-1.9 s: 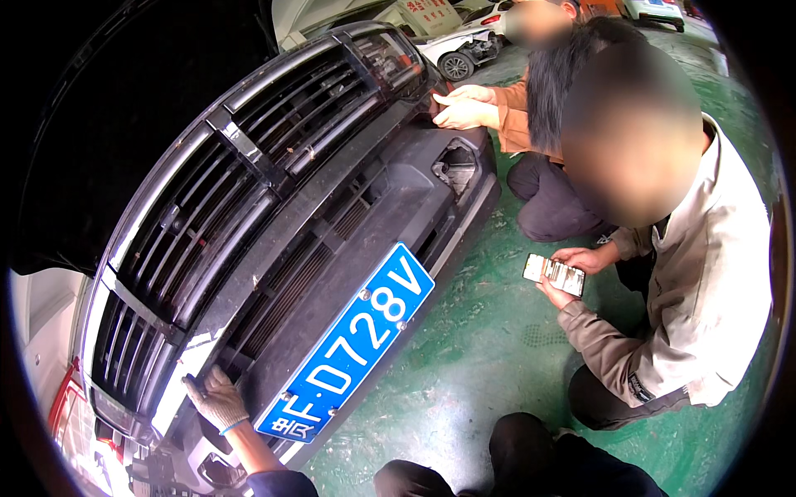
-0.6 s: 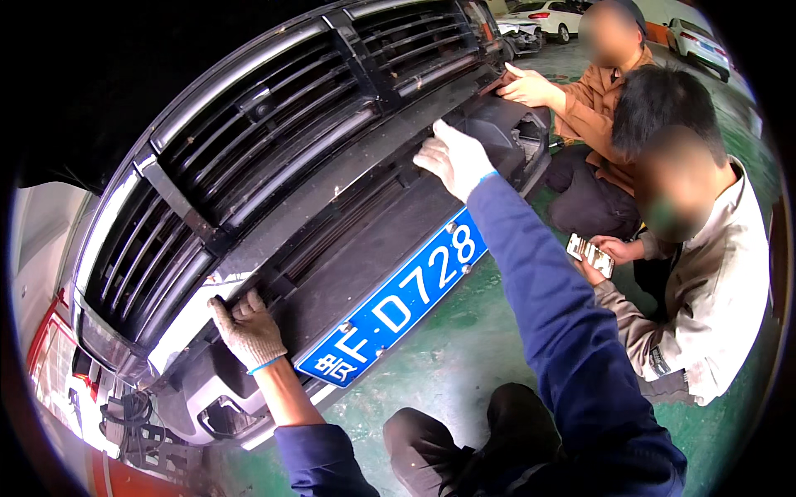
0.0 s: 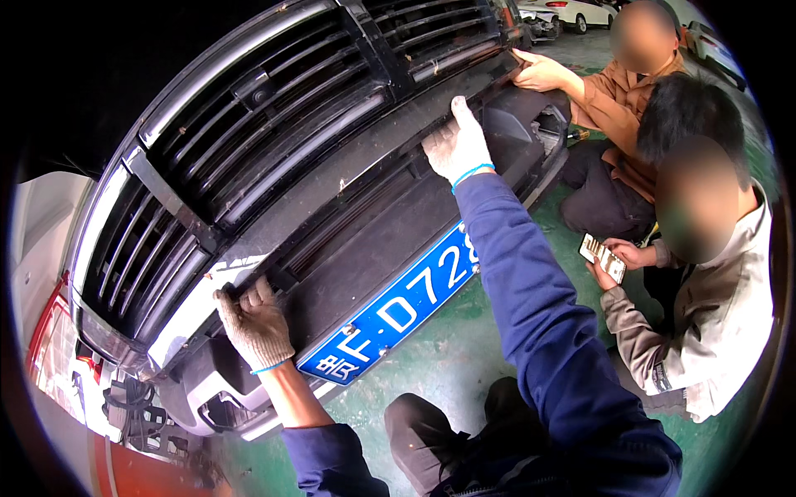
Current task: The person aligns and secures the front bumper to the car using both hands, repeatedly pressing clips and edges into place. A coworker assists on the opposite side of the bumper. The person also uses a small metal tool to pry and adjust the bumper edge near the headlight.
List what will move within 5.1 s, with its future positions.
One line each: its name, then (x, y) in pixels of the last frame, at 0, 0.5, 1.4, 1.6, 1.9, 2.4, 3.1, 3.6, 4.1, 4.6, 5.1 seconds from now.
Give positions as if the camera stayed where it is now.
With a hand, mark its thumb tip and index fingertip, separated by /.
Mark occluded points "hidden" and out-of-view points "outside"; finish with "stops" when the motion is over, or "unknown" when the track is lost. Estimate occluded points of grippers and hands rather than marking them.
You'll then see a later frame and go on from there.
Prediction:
glossy black front bumper trim panel: (333, 176) (344, 175) (347, 176) (350, 176) (358, 180) (347, 178) (242, 240) (184, 351) (183, 354) (195, 360) (205, 329)
left hand: (217, 297)/(221, 278) (217, 302)/(222, 282) (198, 315)/(211, 291) (200, 317)/(213, 299) (203, 324)/(214, 301) (204, 319)/(218, 298) (193, 396)/(200, 376) (163, 414)/(174, 398) (168, 397)/(182, 380) (174, 392)/(183, 374) (175, 386)/(184, 369)
right hand: (459, 96)/(440, 97) (461, 100)/(441, 100) (480, 85)/(448, 98) (481, 86)/(452, 97) (486, 88)/(453, 91) (459, 87)/(445, 112) (378, 164)/(366, 141) (203, 338)/(206, 340) (207, 328)/(219, 309) (211, 338)/(217, 332) (213, 336)/(218, 331)

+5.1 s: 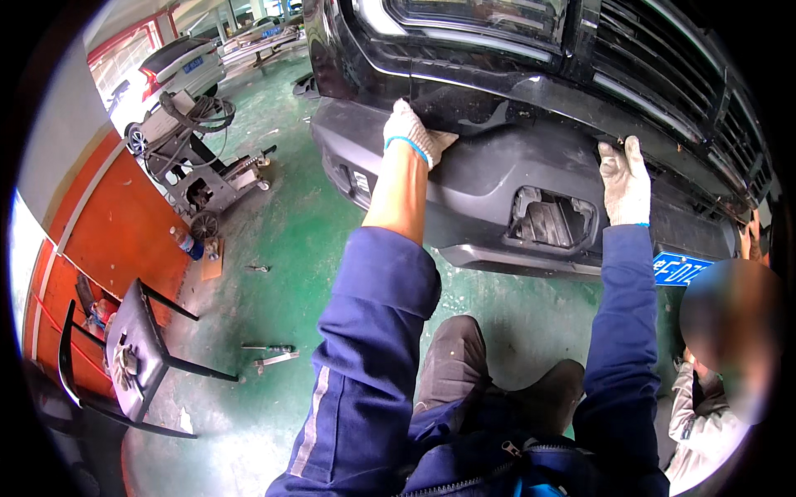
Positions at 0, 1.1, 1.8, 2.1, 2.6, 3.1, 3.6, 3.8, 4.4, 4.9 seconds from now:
glossy black front bumper trim panel: (659, 147) (632, 139) (603, 117) (581, 103) (517, 70) (422, 41) (433, 32) (450, 27) (530, 48) (492, 45)
forked metal pry tool: hidden hidden (572, 388) (571, 377) (568, 348) (605, 280) (582, 268) (579, 267) (540, 234) (560, 240)
left hand: (410, 99)/(435, 98) (344, 90)/(335, 99) (256, 100)/(244, 104) (290, 75)/(291, 79) (333, 104)/(338, 98) (351, 112)/(362, 109) (355, 122)/(363, 113) (356, 126)/(360, 115) (352, 126)/(353, 109) (349, 135)/(356, 110)
right hand: (632, 145)/(619, 141) (624, 168)/(608, 165) (576, 375)/(584, 368) (568, 379)/(572, 373) (543, 355)/(536, 349) (449, 224)/(468, 216) (455, 186)/(466, 183) (457, 188)/(467, 184) (455, 186)/(446, 173) (459, 192)/(445, 181)

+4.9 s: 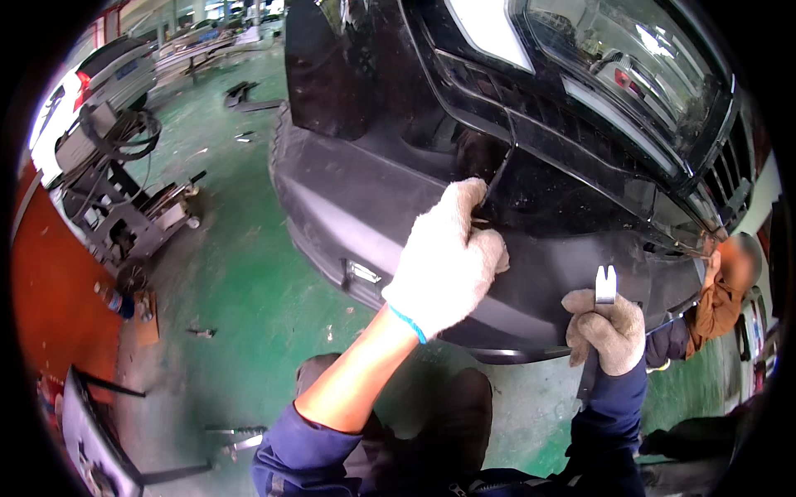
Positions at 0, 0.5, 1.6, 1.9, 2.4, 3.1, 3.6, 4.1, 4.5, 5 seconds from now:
glossy black front bumper trim panel: (684, 230) (695, 231) (616, 243) (566, 227) (571, 216) (553, 220) (528, 220) (540, 210) (562, 190) (539, 235)
forked metal pry tool: (601, 321) (558, 318) (502, 370) (449, 259) (493, 213) (479, 197) (453, 196) (444, 210) (471, 343) (505, 171)
left hand: (487, 239)/(478, 193) (457, 245)/(458, 226) (445, 206)/(444, 221) (465, 209)/(466, 235) (467, 257)/(485, 254) (457, 231)/(466, 252) (453, 221)/(455, 259) (466, 201)/(466, 236) (485, 181)/(473, 219) (449, 230)/(457, 260)
right hand: (589, 321)/(572, 304) (556, 323)/(539, 318) (488, 409)/(495, 386) (386, 297)/(470, 296) (475, 217)/(489, 234) (473, 176)/(463, 213) (450, 167)/(432, 188) (426, 197)/(433, 217) (412, 363)/(468, 364) (465, 209)/(528, 197)

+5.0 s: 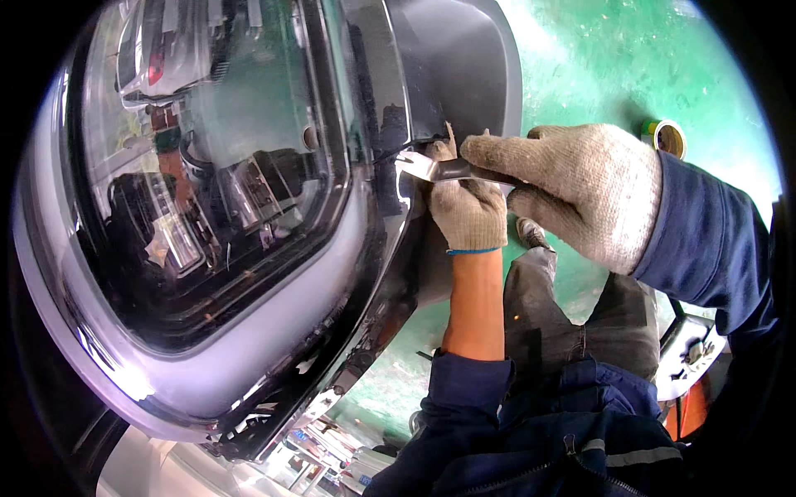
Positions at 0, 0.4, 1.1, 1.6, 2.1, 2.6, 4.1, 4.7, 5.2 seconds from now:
glossy black front bumper trim panel: (392, 68) (398, 73) (401, 55) (405, 56) (393, 77) (393, 81) (293, 17) (337, 5) (351, 11)
forked metal pry tool: (463, 170) (465, 162) (466, 162) (466, 162) (457, 192) (450, 199) (633, 142) (567, 71) (553, 92)
left hand: (437, 153)/(455, 134) (448, 151)/(451, 142) (453, 148)/(458, 132) (473, 154)/(469, 137) (445, 175)/(456, 143) (489, 174)/(463, 146) (427, 208)/(428, 205) (464, 203)/(410, 191) (436, 195)/(393, 194)
right hand: (526, 201)/(476, 144) (496, 173)/(469, 139) (462, 162)/(467, 142) (494, 173)/(482, 145) (502, 213)/(478, 162) (508, 223)/(476, 168) (645, 154)/(651, 157) (582, 86)/(584, 80) (512, 12)/(506, 11)

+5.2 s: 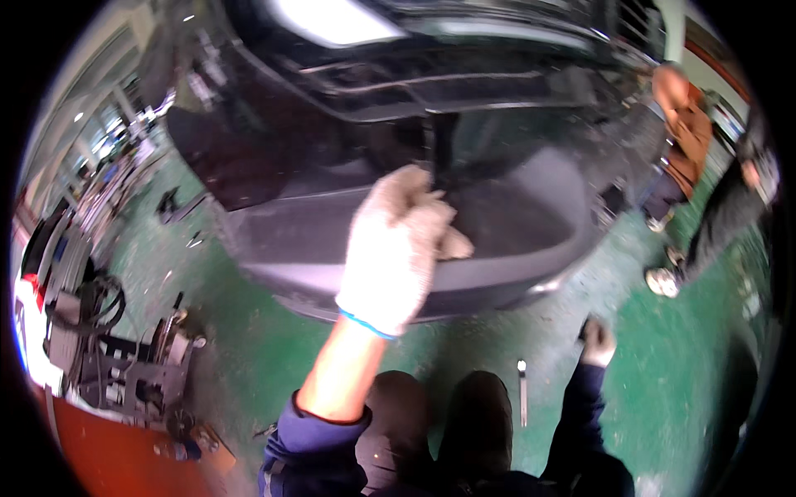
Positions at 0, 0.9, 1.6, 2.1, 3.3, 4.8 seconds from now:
glossy black front bumper trim panel: (609, 99) (635, 94) (639, 95) (641, 95) (606, 94) (624, 93)
left hand: (443, 205)/(427, 177) (460, 179)/(457, 173) (462, 174)/(445, 174) (466, 157)/(441, 144) (482, 151)/(461, 148) (474, 136)/(464, 149)
right hand: (587, 331)/(585, 328) (559, 125)/(538, 131) (553, 124)/(533, 136) (553, 125)/(526, 139) (574, 121)/(541, 125) (576, 127)/(546, 142)

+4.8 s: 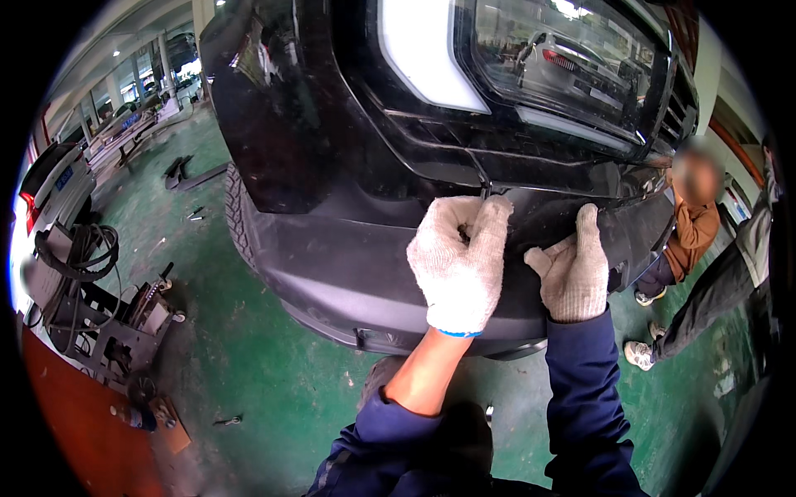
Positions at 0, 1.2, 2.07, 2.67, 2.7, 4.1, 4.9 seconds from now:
glossy black front bumper trim panel: (641, 184) (663, 190) (625, 150) (599, 138) (614, 144) (651, 178) (625, 167)
left hand: (496, 202)/(483, 211) (466, 190)/(453, 199) (457, 166)/(422, 150) (401, 203)/(406, 167) (407, 203)/(406, 169) (447, 173)/(422, 167) (430, 185)/(415, 186)
right hand: (587, 203)/(556, 210) (570, 186)/(539, 204) (543, 230)/(564, 219) (613, 258)/(596, 237) (620, 243)/(599, 230) (630, 188)/(601, 156) (637, 193)/(598, 184)

